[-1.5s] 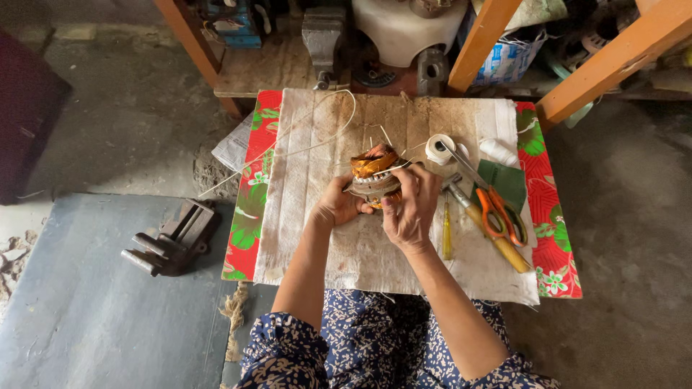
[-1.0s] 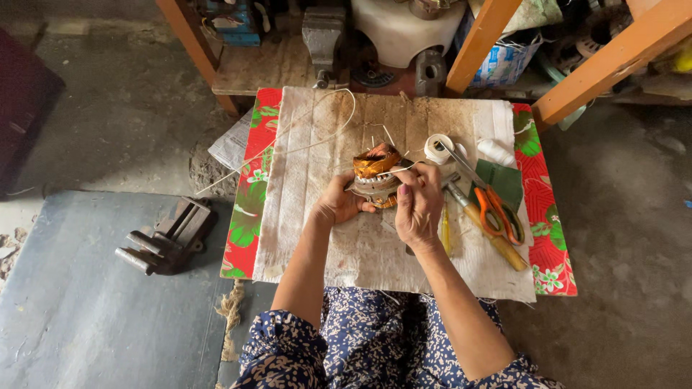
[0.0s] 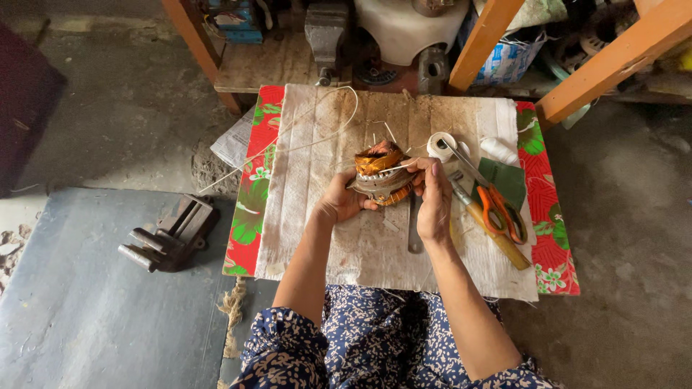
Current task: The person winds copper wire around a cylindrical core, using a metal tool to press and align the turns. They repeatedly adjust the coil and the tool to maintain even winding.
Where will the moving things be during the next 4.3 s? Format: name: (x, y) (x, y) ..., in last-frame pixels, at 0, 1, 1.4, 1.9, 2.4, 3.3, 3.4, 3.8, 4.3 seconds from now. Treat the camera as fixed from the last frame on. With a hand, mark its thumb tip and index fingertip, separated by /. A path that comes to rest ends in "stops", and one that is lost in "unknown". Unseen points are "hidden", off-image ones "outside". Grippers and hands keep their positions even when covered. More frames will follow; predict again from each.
right hand: (436, 166)/(407, 168) (409, 178)/(396, 169) (418, 173)/(397, 168) (432, 159)/(406, 158) (428, 176)/(405, 166) (424, 198)/(426, 181) (411, 205)/(412, 188) (395, 192)/(396, 166) (394, 186)/(394, 161)

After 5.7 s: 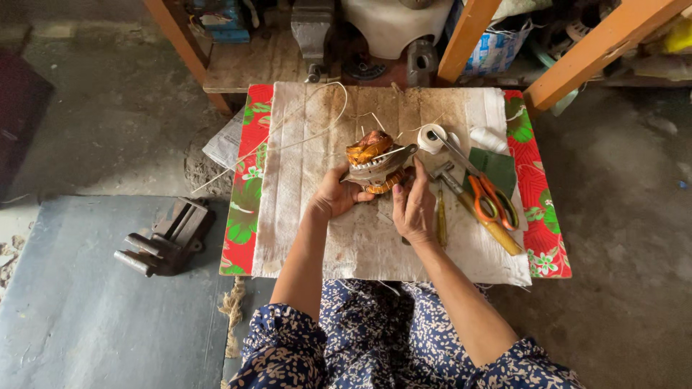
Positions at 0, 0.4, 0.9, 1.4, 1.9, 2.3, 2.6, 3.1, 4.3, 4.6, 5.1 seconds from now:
right hand: (398, 184)/(419, 157) (401, 185)/(424, 156) (396, 176)/(408, 160) (391, 178)/(399, 163) (392, 176)/(402, 167) (393, 175)/(402, 170) (395, 176)/(403, 169) (405, 161)/(407, 150) (383, 172)/(386, 151) (400, 164)/(388, 150) (396, 164)/(384, 152)

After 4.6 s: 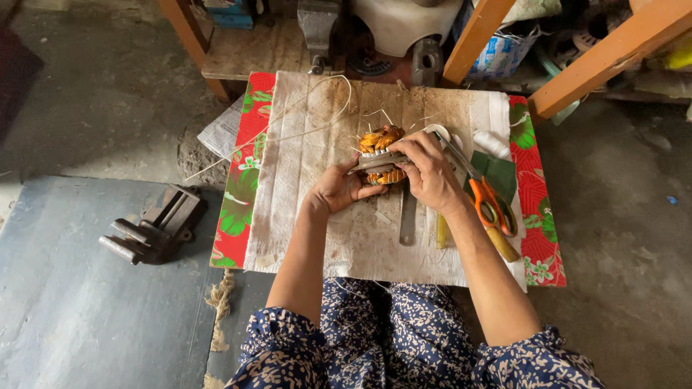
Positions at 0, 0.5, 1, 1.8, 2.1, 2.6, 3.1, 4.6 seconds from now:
left hand: (356, 153)/(379, 156) (356, 154)/(379, 156) (356, 153)/(379, 156) (356, 152)/(380, 157) (356, 152)/(380, 156) (357, 152)/(381, 157) (346, 153)/(369, 170) (355, 176)/(360, 158)
right hand: (405, 163)/(394, 148) (400, 162)/(390, 149) (404, 161)/(391, 148) (405, 163)/(389, 148) (406, 164)/(389, 148) (403, 169)/(408, 153) (417, 162)/(419, 161) (396, 168)/(396, 151)

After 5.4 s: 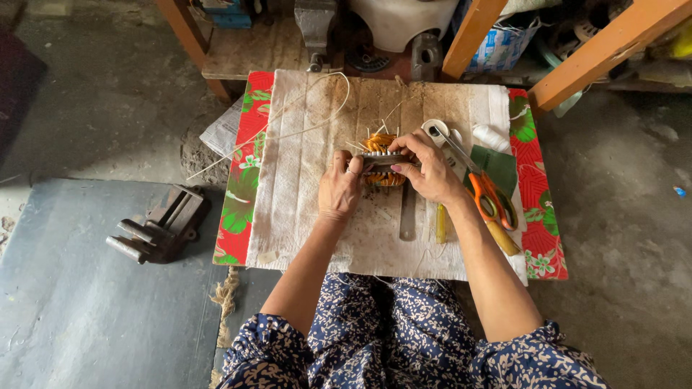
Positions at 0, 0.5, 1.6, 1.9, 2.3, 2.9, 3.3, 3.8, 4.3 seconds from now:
right hand: (391, 168)/(393, 151) (392, 169)/(393, 151) (393, 165)/(402, 146) (391, 165)/(395, 149) (391, 165)/(396, 149) (391, 168)/(393, 153) (391, 169)/(393, 153) (391, 168)/(393, 154) (377, 181)/(391, 141)

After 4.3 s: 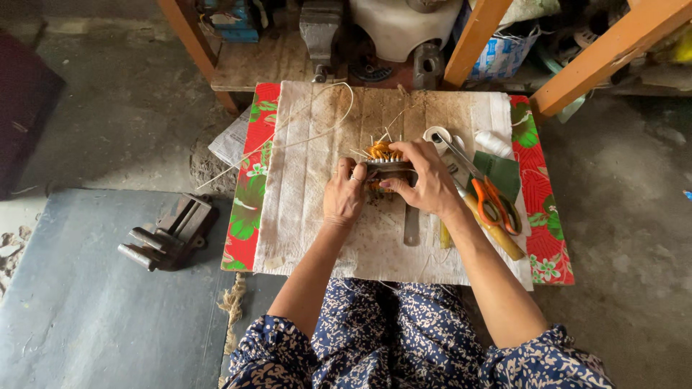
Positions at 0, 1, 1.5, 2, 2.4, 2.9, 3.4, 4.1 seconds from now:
right hand: (380, 187)/(393, 148) (376, 180)/(400, 151) (377, 184)/(391, 154) (379, 182)/(386, 152) (379, 180)/(398, 154) (377, 187)/(390, 154) (376, 181)/(397, 161) (392, 164)/(395, 152)

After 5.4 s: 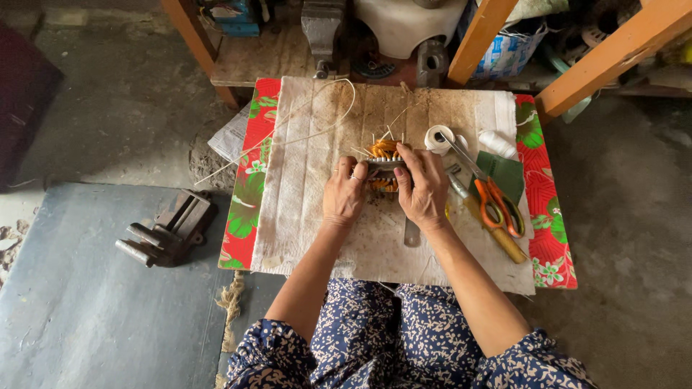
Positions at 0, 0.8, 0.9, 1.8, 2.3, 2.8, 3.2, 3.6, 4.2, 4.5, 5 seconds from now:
left hand: (365, 181)/(365, 163) (365, 179)/(365, 162) (364, 178)/(364, 162) (363, 181)/(366, 164) (365, 180)/(366, 164) (364, 181)/(366, 164) (367, 178)/(366, 165) (361, 181)/(366, 162) (368, 172)/(359, 157) (358, 179)/(362, 161) (357, 168)/(364, 160)
right hand: (396, 165)/(401, 144) (397, 167)/(400, 148) (398, 164)/(395, 152) (396, 158)/(388, 153) (383, 166)/(382, 149) (382, 162)/(379, 143) (380, 164)/(378, 146) (430, 180)/(426, 158) (418, 182)/(427, 161) (425, 178)/(427, 160) (435, 164)/(428, 174)

